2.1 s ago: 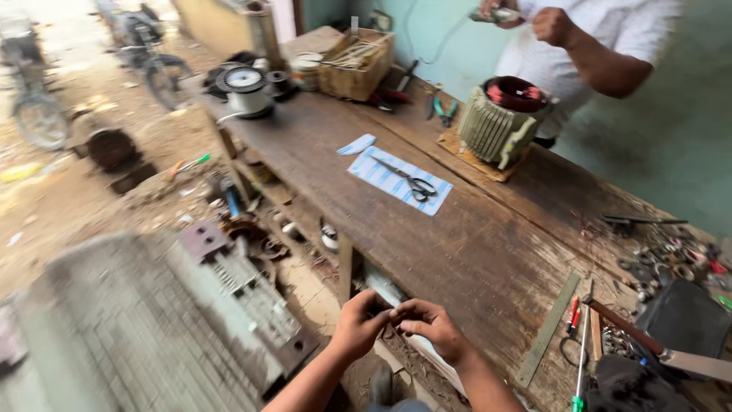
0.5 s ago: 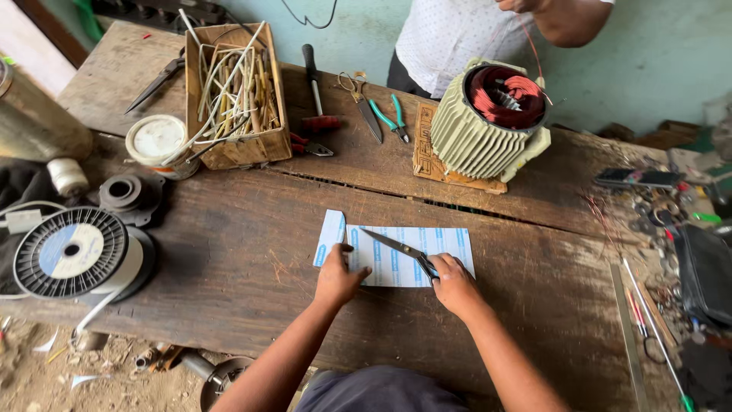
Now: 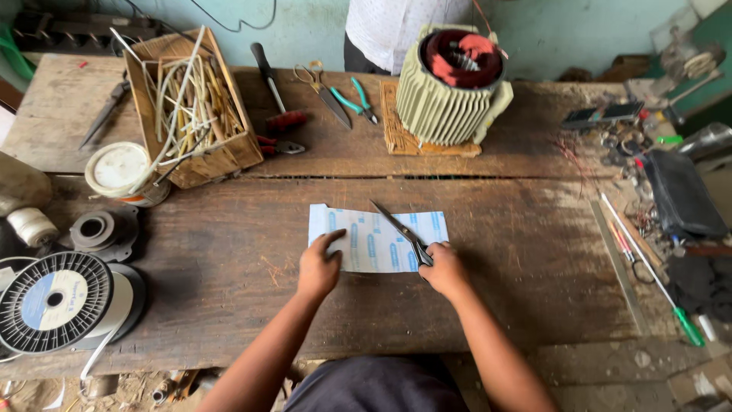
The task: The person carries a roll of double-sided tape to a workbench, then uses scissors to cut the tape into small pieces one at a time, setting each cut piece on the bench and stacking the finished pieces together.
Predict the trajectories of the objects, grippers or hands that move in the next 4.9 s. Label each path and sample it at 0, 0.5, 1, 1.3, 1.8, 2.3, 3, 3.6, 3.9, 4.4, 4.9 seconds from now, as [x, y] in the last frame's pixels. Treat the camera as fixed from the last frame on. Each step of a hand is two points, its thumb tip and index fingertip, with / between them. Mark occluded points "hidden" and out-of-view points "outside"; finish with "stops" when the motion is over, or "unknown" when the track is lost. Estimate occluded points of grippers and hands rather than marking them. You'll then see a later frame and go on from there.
large black-handled scissors: [406, 233] [431, 240] [399, 204] [411, 184] [491, 198] [553, 236] [607, 332] [611, 313] [608, 310] [599, 307] [585, 302]
white and blue printed tape sheet: [380, 241] [334, 272] [323, 251] [326, 248] [432, 276] [469, 323] [457, 322] [472, 302] [473, 302] [471, 300] [466, 297]
left hand: [340, 250]/[345, 224] [286, 295]/[285, 271] [261, 279]/[245, 249] [287, 292]/[303, 276] [468, 274]/[454, 266] [500, 311]/[469, 306] [491, 308]/[463, 302] [512, 292]/[475, 290] stops
right hand: [417, 264]/[425, 250] [423, 256]/[427, 255] [391, 242]/[398, 228] [401, 229]/[408, 214] [478, 240]/[479, 219] [547, 252]/[530, 254] [610, 335]/[570, 338] [608, 329]/[570, 323] [607, 328]/[572, 322] [601, 327]/[571, 320] [587, 327]/[567, 318]

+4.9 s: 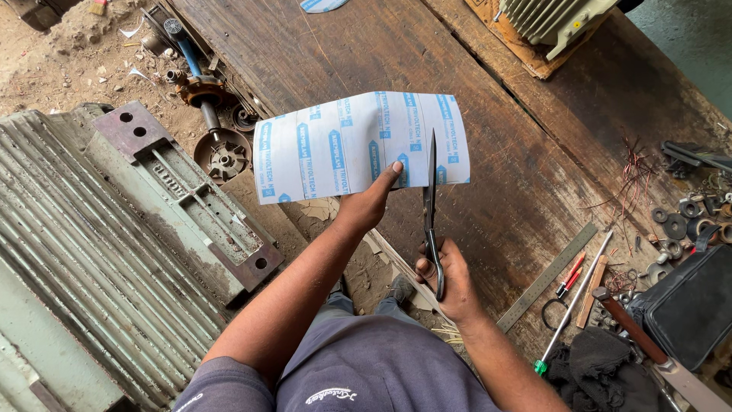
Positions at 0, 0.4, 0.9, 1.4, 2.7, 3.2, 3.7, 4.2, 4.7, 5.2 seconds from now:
large black-handled scissors: [430, 215] [429, 213] [428, 209] [432, 172] [435, 174] [436, 175] [445, 172] [429, 191] [451, 160] [412, 221]
white and blue printed tape sheet: [361, 145] [361, 144] [360, 144] [362, 102] [351, 126] [353, 127] [357, 140] [364, 154] [360, 182] [319, 133]
left hand: [399, 169]/[383, 158] [398, 169]/[385, 156] [398, 166]/[383, 155] [404, 122]/[396, 113] [406, 156]/[401, 149] [408, 158]/[403, 152] [418, 171]/[409, 163] [411, 179]/[398, 174] [403, 205]/[399, 209] [353, 153]/[360, 157]
right hand: [421, 261]/[422, 253] [419, 260]/[422, 252] [417, 259]/[423, 254] [420, 215]/[427, 214] [417, 218]/[427, 215] [415, 220]/[427, 217] [425, 211]/[433, 212] [416, 212]/[421, 223] [426, 206]/[438, 194] [427, 261]/[399, 257]

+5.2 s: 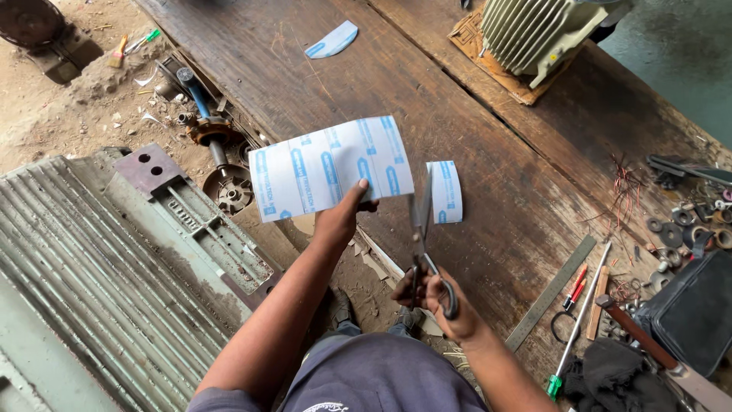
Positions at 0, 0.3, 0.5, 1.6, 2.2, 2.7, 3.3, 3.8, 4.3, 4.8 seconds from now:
large black-handled scissors: [420, 243] [399, 234] [400, 231] [407, 212] [409, 209] [409, 208] [414, 201] [427, 203] stops
white and blue printed tape sheet: [331, 167] [346, 169] [346, 167] [353, 150] [354, 147] [354, 145] [363, 140] [375, 169] stops
left hand: [363, 184]/[368, 187] [379, 189]/[374, 185] [378, 188]/[367, 181] [387, 170]/[377, 165] [389, 171]/[378, 167] [390, 168]/[375, 163] [361, 159]/[359, 153] [385, 193]/[378, 184] [386, 193]/[380, 184] [388, 198]/[382, 188]
right hand: [436, 279]/[409, 278] [406, 276]/[393, 267] [402, 274]/[394, 263] [404, 254]/[406, 251] [404, 254]/[409, 250] [399, 252]/[408, 249] [404, 249]/[414, 247] [421, 236]/[417, 233] [419, 235]/[419, 234] [413, 241]/[422, 240]

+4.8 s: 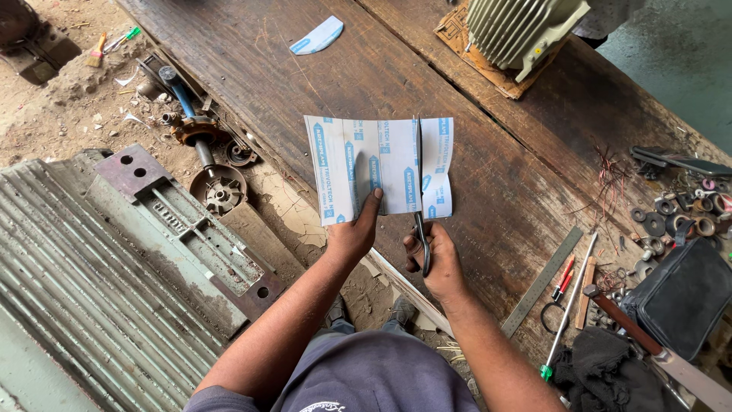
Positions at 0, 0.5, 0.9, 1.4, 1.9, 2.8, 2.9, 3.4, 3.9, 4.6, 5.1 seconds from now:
large black-handled scissors: [419, 200] [425, 204] [439, 200] [462, 151] [396, 232] [407, 203] [409, 203] [411, 199] stops
white and blue printed tape sheet: [366, 167] [385, 183] [356, 177] [372, 176] [363, 132] [382, 121] stops
left hand: [379, 195]/[373, 185] [396, 200]/[384, 192] [371, 194]/[366, 189] [375, 207]/[374, 194] [367, 172]/[365, 162] [383, 160]/[379, 157] [384, 159]/[380, 157] [386, 157]/[381, 153] [389, 158]/[383, 154] stops
right hand: [405, 237]/[413, 236] [414, 222]/[416, 231] [433, 232]/[430, 236] [427, 207]/[441, 197] [403, 280]/[390, 262] [401, 247]/[399, 231] [403, 247]/[400, 229] [405, 246]/[402, 229] [410, 242]/[407, 234] [405, 243]/[410, 236] [403, 245]/[413, 239]

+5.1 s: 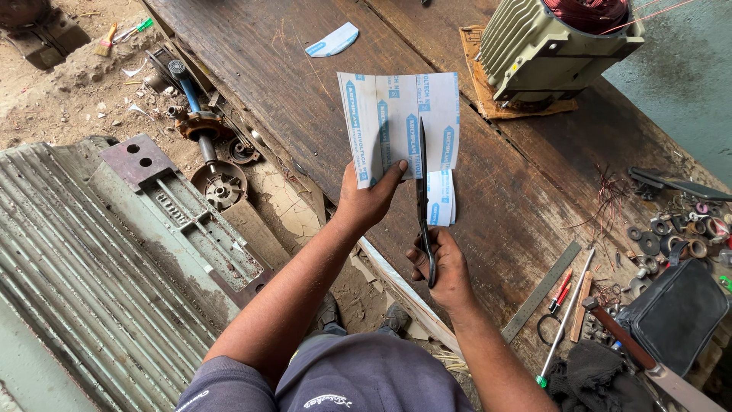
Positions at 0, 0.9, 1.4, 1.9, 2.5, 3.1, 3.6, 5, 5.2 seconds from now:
large black-handled scissors: [422, 203] [440, 209] [439, 211] [442, 214] [438, 217] [445, 204] [451, 195] [408, 228] [410, 229]
white and blue printed tape sheet: [400, 126] [409, 178] [409, 181] [411, 187] [410, 192] [401, 203] [401, 206] [402, 153] [403, 153]
left hand: [403, 167]/[397, 161] [424, 203]/[420, 197] [425, 210]/[419, 204] [426, 219]/[420, 212] [426, 222]/[417, 214] [417, 227]/[411, 214] [384, 224]/[380, 200] [389, 180]/[375, 148] [391, 180]/[376, 145]
right hand: [408, 250]/[418, 244] [430, 237]/[423, 236] [429, 241]/[425, 241] [433, 242]/[427, 242] [427, 245]/[429, 251] [426, 230]/[430, 231] [430, 240]/[436, 233] [407, 272]/[403, 257] [407, 272]/[404, 258]

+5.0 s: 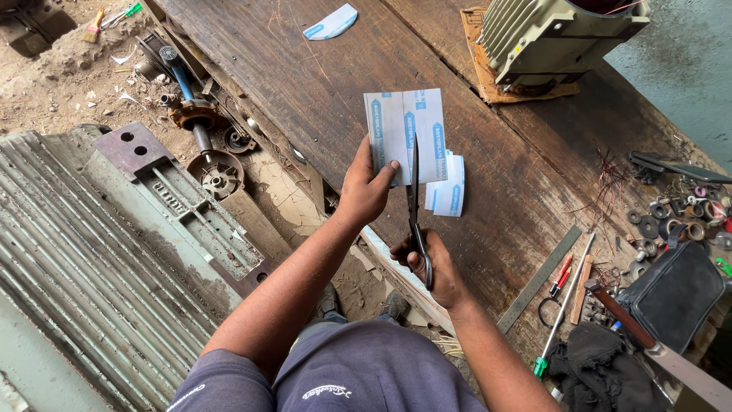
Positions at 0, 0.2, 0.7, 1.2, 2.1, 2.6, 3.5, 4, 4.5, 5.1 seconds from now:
large black-handled scissors: [413, 213] [415, 213] [415, 212] [418, 209] [421, 207] [426, 212] [453, 220] stops
white and blue printed tape sheet: [406, 137] [407, 137] [408, 135] [411, 135] [414, 137] [421, 141] [442, 179] [447, 187] stops
left hand: [393, 165]/[379, 132] [395, 164]/[380, 130] [397, 163]/[378, 128] [400, 162]/[383, 126] [403, 163]/[390, 129] [410, 168]/[398, 135] [437, 208]/[426, 184] [437, 196]/[422, 152] [435, 201]/[425, 158] [435, 203]/[426, 157]
right hand: [413, 256]/[407, 242] [413, 256]/[409, 243] [413, 254]/[408, 241] [417, 249]/[414, 243] [414, 252]/[418, 249] [416, 257]/[426, 256] [449, 254]/[441, 251] [458, 260]/[446, 256] [454, 261]/[446, 259] [450, 261]/[446, 259]

